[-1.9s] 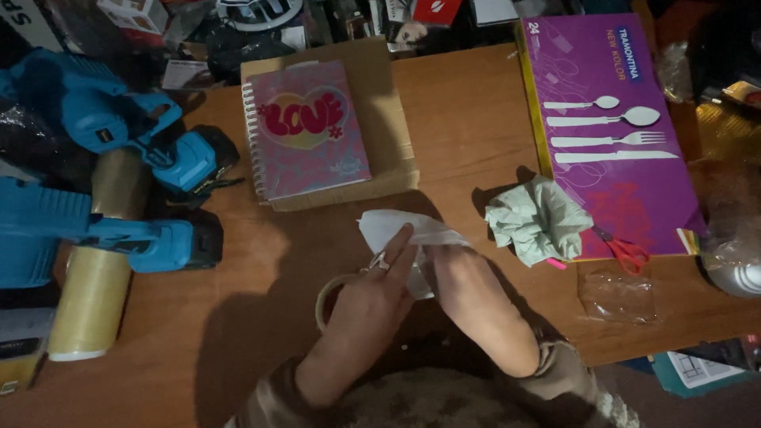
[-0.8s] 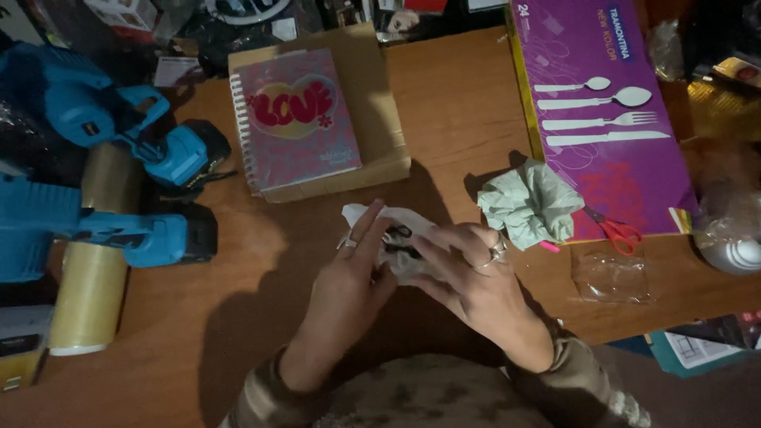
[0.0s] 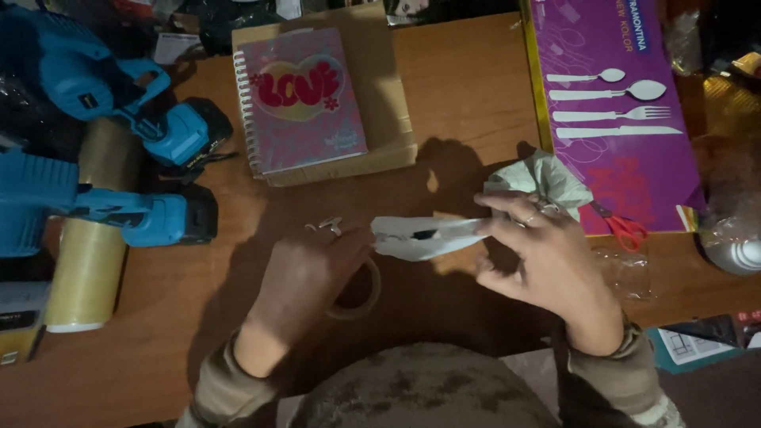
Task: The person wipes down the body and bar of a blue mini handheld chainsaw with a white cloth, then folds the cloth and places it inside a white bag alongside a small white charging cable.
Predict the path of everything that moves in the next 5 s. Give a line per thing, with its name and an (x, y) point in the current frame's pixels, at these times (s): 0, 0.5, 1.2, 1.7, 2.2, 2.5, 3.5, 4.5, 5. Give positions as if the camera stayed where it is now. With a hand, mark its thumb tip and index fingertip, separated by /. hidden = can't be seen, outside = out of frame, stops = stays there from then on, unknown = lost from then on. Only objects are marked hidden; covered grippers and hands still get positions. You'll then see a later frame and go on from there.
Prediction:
small white bag: (426, 237) (418, 225) (358, 253) (361, 263) (405, 307) (403, 307) (403, 301) (382, 269) (383, 280)
roll of clear packing tape: (351, 289) (351, 289) (486, 222) (484, 215) stops
left hand: (368, 251)/(369, 238) (382, 250)/(367, 239) (357, 254)/(351, 250) (385, 337)/(389, 328) (368, 342)/(369, 325) (348, 335)/(350, 326) (336, 289)/(349, 283) (360, 311)/(362, 293) (368, 328)/(367, 306)
right hand: (488, 249)/(489, 238) (499, 229)/(497, 221) (491, 265)/(488, 244) (409, 330)/(387, 291) (447, 311)/(446, 299) (459, 332)/(473, 319) (434, 266)/(437, 258) (440, 310)/(438, 299) (427, 324)/(423, 307)

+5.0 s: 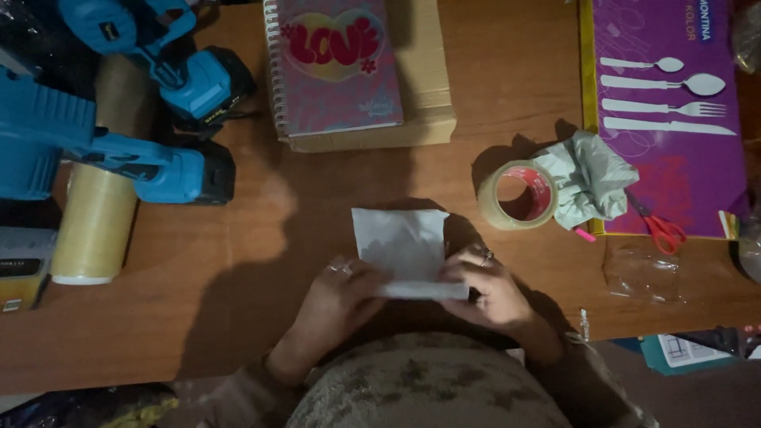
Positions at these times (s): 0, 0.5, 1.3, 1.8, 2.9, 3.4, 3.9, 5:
small white bag: (402, 252) (400, 227) (403, 222) (400, 230) (403, 226) (403, 222) (404, 225) (398, 216)
left hand: (383, 299)/(385, 276) (375, 256)/(380, 254) (391, 314)/(391, 292) (368, 289)/(379, 279) (380, 283)/(386, 272) (379, 260)/(369, 255) (383, 268)/(390, 258) (401, 256)/(408, 250)
right hand: (442, 301)/(441, 284) (434, 287)/(436, 257) (367, 269)/(333, 237) (412, 297)/(407, 283) (429, 275)/(427, 271) (430, 257)/(433, 248) (429, 261)/(431, 255) (441, 236)/(446, 227)

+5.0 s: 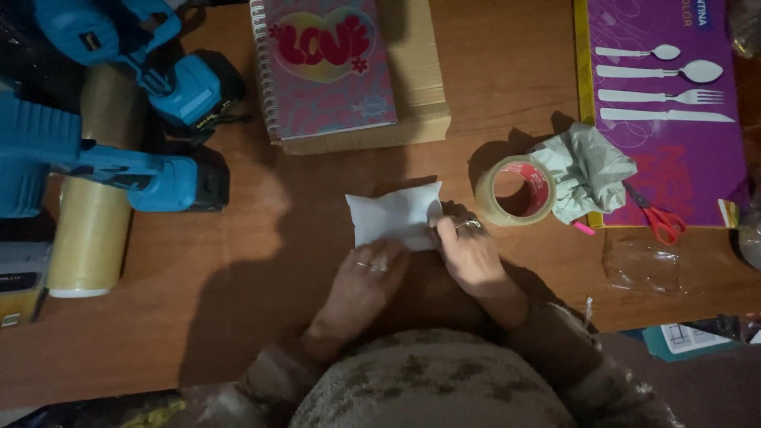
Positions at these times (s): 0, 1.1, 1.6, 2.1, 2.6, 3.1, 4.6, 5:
roll of clear packing tape: (516, 190) (516, 190) (516, 190) (477, 215) (453, 265) (416, 277) (426, 292) (422, 292)
left hand: (399, 259)/(406, 252) (395, 311)/(372, 250) (416, 296)/(408, 247) (417, 286)/(406, 247) (435, 332)/(411, 222) (418, 323)/(410, 246) (411, 332)/(428, 258) (411, 331)/(416, 254)
right hand: (440, 236)/(444, 227) (435, 295)/(430, 250) (441, 289)/(436, 252) (480, 253)/(482, 236) (451, 313)/(455, 287) (459, 292)/(453, 256) (449, 276)/(451, 269) (432, 306)/(422, 275)

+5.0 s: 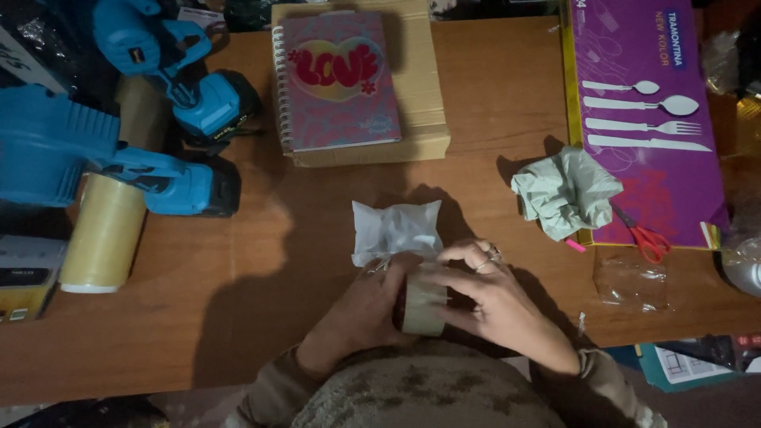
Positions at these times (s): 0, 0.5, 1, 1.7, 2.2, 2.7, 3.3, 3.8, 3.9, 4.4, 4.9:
roll of clear packing tape: (423, 301) (423, 307) (424, 317) (420, 318) stops
red-handled scissors: (642, 235) (642, 235) (642, 235) (646, 229) (648, 225) (594, 277) (467, 287) (461, 282) (458, 284) (447, 285) (471, 288)
left hand: (412, 342)/(417, 264) (411, 343)/(418, 268) (406, 357)/(421, 281) (406, 292)/(405, 290) (404, 288)/(408, 284) (407, 286)/(414, 279) (411, 284)/(413, 277) (410, 277)/(409, 272) (412, 278)/(412, 272) (415, 278)/(412, 270) (415, 262)/(413, 263)
right hand: (433, 315)/(423, 283) (430, 288)/(429, 281) (434, 285)/(434, 279) (595, 240)/(611, 211) (662, 255)/(663, 220) (624, 287)/(608, 273) (477, 330)/(475, 290) (478, 319)/(471, 287) (474, 318)/(466, 286) (465, 314)/(457, 286) (492, 341)/(474, 280)

